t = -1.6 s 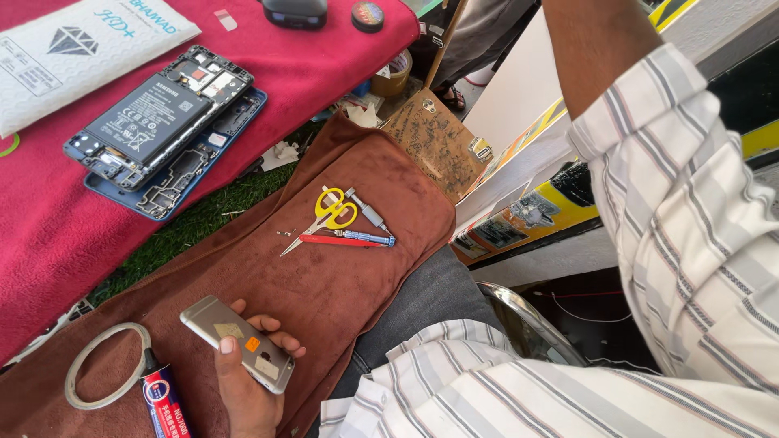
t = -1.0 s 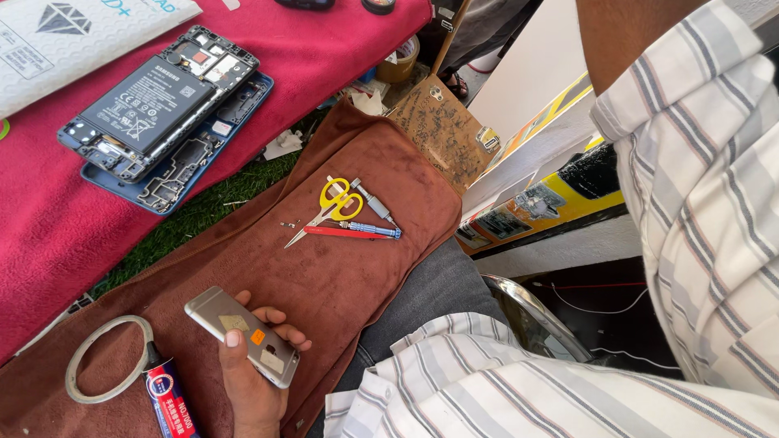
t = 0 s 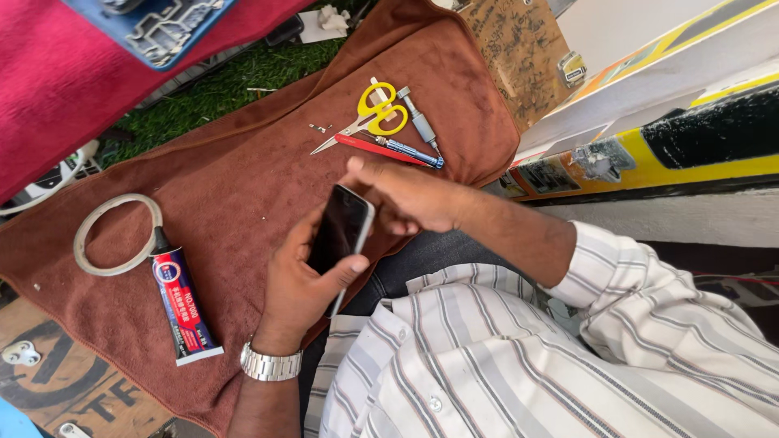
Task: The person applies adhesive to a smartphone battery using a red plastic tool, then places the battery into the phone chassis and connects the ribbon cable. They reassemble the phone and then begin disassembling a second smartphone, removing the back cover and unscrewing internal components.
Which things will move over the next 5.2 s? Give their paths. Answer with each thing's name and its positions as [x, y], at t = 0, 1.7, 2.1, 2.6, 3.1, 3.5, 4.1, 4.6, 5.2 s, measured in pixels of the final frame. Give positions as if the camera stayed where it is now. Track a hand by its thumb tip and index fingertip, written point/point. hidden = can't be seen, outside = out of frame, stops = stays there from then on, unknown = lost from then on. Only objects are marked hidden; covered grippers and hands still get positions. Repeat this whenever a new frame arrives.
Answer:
white-front smartphone: hidden hidden hidden [265, 224] [253, 221] [256, 214] [278, 213] [303, 214] [271, 218]
left hand: [359, 258]/[328, 205] [310, 233]/[315, 215] [317, 231]/[315, 213] [289, 216]/[270, 211] [294, 211]/[259, 210] [301, 217]/[233, 202] [324, 227]/[236, 196] [291, 234]/[242, 215] [286, 195]/[225, 186]

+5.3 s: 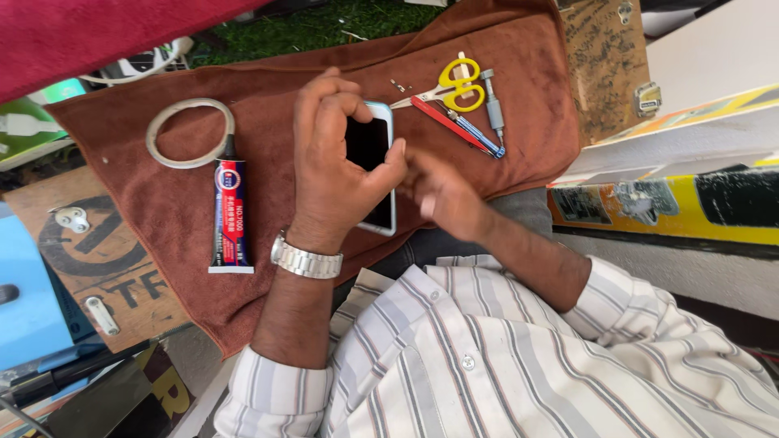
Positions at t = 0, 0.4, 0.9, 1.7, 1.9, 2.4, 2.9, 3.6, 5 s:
white-front smartphone: [370, 164] [385, 193] [386, 200] [384, 192] [394, 188] [419, 177] [436, 186] [374, 168] [371, 176]
left hand: [396, 144]/[363, 110] [414, 177]/[399, 129] [408, 182]/[399, 136] [411, 179]/[386, 132] [417, 183]/[392, 123] [452, 191]/[426, 111] [460, 206]/[439, 138] [403, 169]/[350, 113] [395, 154]/[358, 118]
right hand: [416, 203]/[387, 150] [422, 144]/[394, 136] [417, 144]/[388, 123] [414, 142]/[381, 117] [430, 143]/[387, 107] [456, 168]/[412, 105] [465, 180]/[409, 99] [413, 166]/[408, 83] [412, 163]/[385, 145]

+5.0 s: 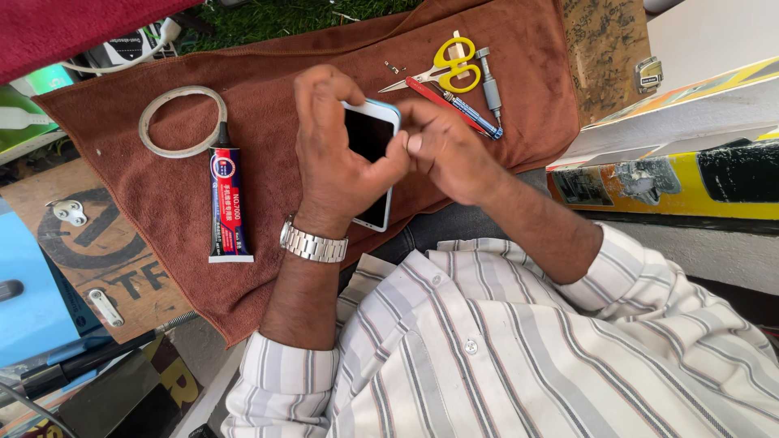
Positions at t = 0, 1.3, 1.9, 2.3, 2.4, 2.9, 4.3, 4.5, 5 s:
white-front smartphone: [370, 158] [417, 175] [422, 176] [414, 157] [411, 146] [402, 146] [399, 65] [384, 78] [392, 78]
left hand: [394, 134]/[354, 97] [442, 180]/[436, 126] [449, 182]/[446, 123] [443, 164]/[417, 100] [442, 156]/[404, 81] [440, 171]/[418, 96] [419, 140]/[336, 66] [437, 134]/[367, 69] [440, 149]/[357, 61]
right hand: [411, 143]/[383, 126] [448, 170]/[418, 97] [447, 173]/[429, 98] [449, 155]/[441, 75] [452, 145]/[454, 70] [462, 156]/[433, 83] [463, 112]/[462, 94] [448, 141]/[456, 121] [442, 146]/[467, 115]

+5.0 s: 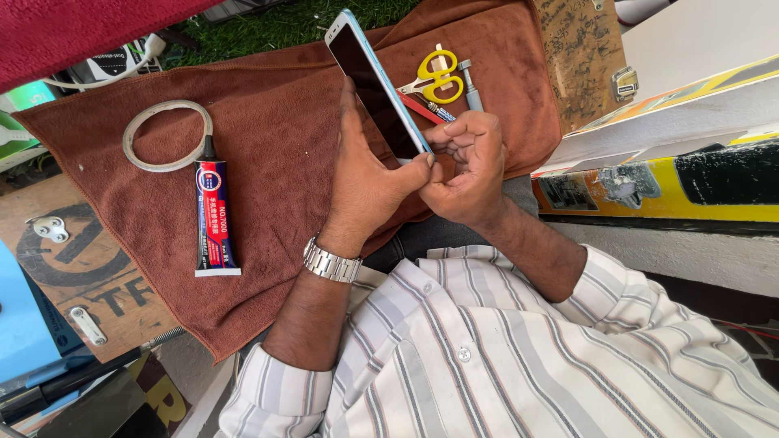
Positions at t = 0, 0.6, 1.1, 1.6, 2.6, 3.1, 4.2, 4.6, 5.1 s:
white-front smartphone: [379, 92] [357, 107] [354, 109] [352, 120] [388, 93] [395, 103] [377, 137] [369, 137] [274, 163]
light blue phone back cover: hidden [361, 102] [359, 103] [359, 112] [394, 91] [404, 94] [371, 113] [411, 95] [358, 116]
left hand: [426, 160]/[344, 76] [389, 144]/[351, 102] [388, 145]/[357, 105] [383, 153]/[368, 114] [420, 143]/[383, 87] [422, 156]/[387, 89] [363, 118]/[388, 116] [363, 135]/[381, 133] [284, 206]/[284, 155]
right hand: [429, 157]/[451, 127] [418, 164]/[413, 136] [420, 157]/[410, 128] [424, 160]/[405, 134] [422, 171]/[411, 127] [429, 173]/[418, 128] [447, 162]/[395, 107] [473, 120]/[472, 61] [408, 134]/[417, 68]

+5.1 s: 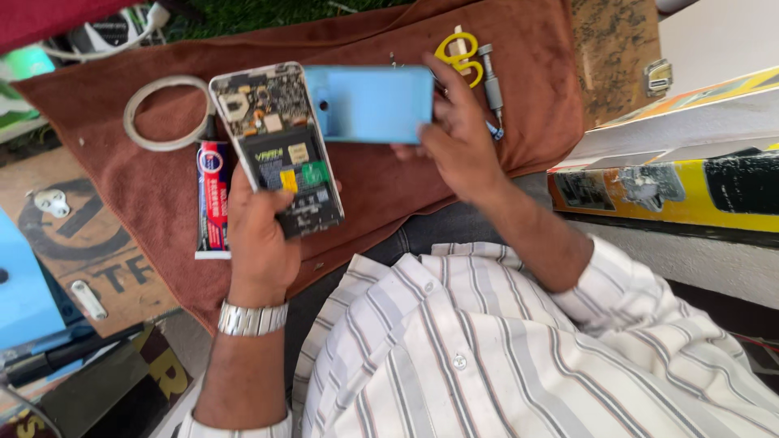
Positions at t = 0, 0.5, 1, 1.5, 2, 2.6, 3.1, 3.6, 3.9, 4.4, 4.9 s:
white-front smartphone: [278, 151] [351, 173] [374, 170] [378, 162] [374, 164] stops
light blue phone back cover: [369, 105] [314, 100] stops
left hand: [287, 197]/[288, 142] [369, 209]/[328, 148] [377, 199]/[350, 140] [390, 202]/[357, 130] [388, 203]/[364, 131] [389, 206]/[355, 137] stops
right hand: [420, 126]/[434, 56] [417, 346]/[391, 332] [613, 435]/[591, 427] [504, 105]/[516, 78] [400, 169]/[405, 161] [398, 171]/[401, 165] [399, 170]/[395, 165] [400, 166]/[397, 159] [397, 154]/[401, 149] [382, 143]/[381, 136] [395, 148]/[399, 143]

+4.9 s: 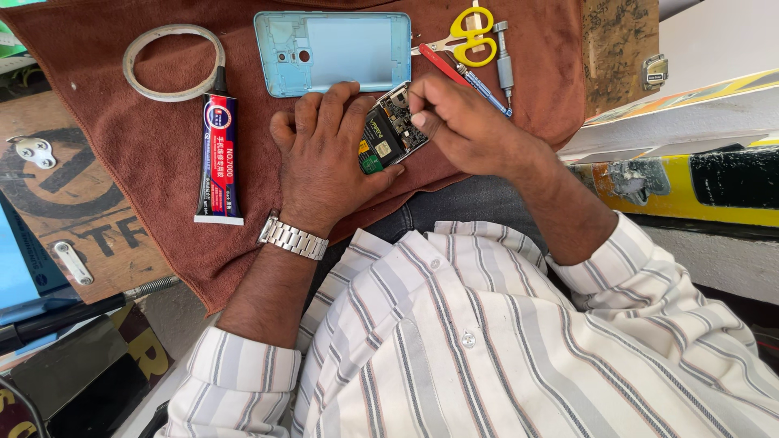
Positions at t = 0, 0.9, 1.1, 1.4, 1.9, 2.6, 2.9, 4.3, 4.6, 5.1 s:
white-front smartphone: [386, 133] [392, 129] [393, 124] [391, 125] [399, 123] [402, 135] [398, 138] [410, 128] [416, 127] [418, 131]
light blue phone back cover: [332, 54] [332, 54] [335, 47] [315, 44] [306, 56] stops
small black flex cable component: [408, 95] [385, 81] [356, 65] stops
grey precision screwdriver: [504, 66] [504, 66] [504, 66] [520, 56] [478, 64] [495, 76] [503, 80] [512, 105] [506, 101] [503, 105]
left hand: [397, 176]/[369, 99] [395, 143]/[369, 92] [388, 145]/[367, 91] [389, 144]/[357, 86] [383, 118]/[383, 105] [374, 111]/[390, 94] [375, 110]/[390, 96] [400, 155]/[419, 127] [405, 146]/[409, 126] [404, 149]/[422, 130]
right hand: [412, 114]/[418, 109] [418, 88]/[415, 62] [448, 69]/[448, 49] [507, 75]/[522, 56] [463, 70]/[504, 23] [473, 83]/[522, 35] [470, 82]/[516, 35] [465, 106]/[509, 54] stops

